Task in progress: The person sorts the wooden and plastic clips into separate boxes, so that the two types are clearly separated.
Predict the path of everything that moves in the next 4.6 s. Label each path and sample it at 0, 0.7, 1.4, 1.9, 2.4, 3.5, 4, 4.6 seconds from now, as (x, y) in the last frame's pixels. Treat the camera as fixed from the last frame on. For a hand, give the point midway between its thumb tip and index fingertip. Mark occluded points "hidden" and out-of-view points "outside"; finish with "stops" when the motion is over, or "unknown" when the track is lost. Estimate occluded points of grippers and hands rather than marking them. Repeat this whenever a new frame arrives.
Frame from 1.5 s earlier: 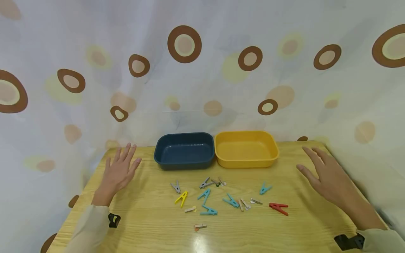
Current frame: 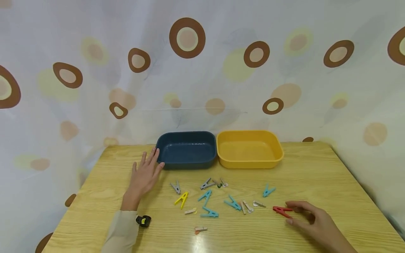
red plastic clothespin: (282, 211) (282, 211) (276, 204) (250, 184) (226, 167) (183, 146) (173, 147) (171, 152)
right hand: (285, 206) (287, 210) (284, 202) (258, 183) (234, 167) (192, 147) (182, 147) (180, 152)

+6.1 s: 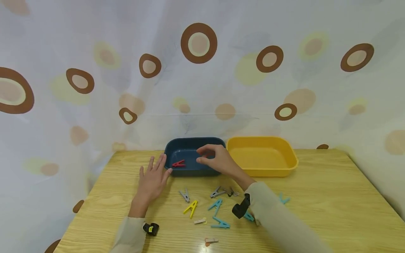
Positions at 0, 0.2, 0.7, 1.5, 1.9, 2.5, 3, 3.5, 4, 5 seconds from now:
light blue plastic clothespin: (284, 200) (284, 200) (284, 200) (284, 200) (284, 200) (284, 200) (283, 203) (282, 203) (280, 202) (277, 193)
right hand: (201, 155) (209, 158) (233, 167) (272, 182) (285, 185) (283, 193) (285, 195) (286, 196) (286, 196) (284, 189)

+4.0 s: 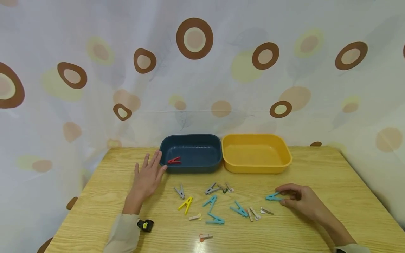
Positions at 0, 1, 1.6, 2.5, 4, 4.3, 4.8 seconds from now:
light blue plastic clothespin: (273, 197) (271, 189) (257, 180) (223, 163) (181, 146) (177, 148) (175, 150)
right hand: (279, 192) (278, 186) (265, 178) (232, 161) (190, 145) (187, 147) (183, 148)

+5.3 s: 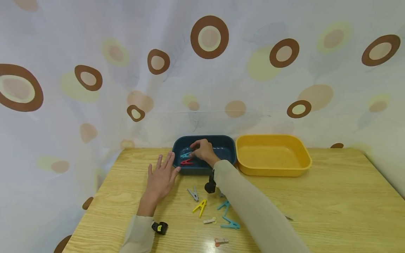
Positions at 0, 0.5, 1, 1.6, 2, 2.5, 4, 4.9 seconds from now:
light blue plastic clothespin: (258, 216) (258, 216) (258, 216) (258, 216) (258, 216) (258, 216) (257, 213) (255, 203)
right hand: (195, 150) (195, 146) (204, 150) (219, 164) (235, 175) (249, 190) (256, 209) (258, 201)

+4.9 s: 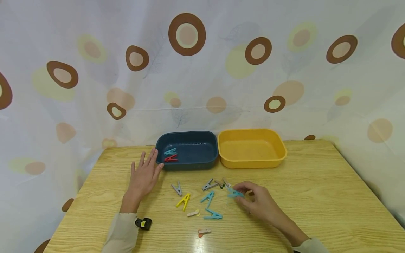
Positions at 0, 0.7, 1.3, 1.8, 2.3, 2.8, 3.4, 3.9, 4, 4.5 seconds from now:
light blue plastic clothespin: (235, 193) (226, 182) (210, 165) (199, 157) (187, 152) (183, 153) (183, 157) stops
right hand: (238, 191) (230, 180) (216, 165) (205, 156) (194, 151) (190, 152) (190, 155) (190, 152) (190, 152) (195, 155)

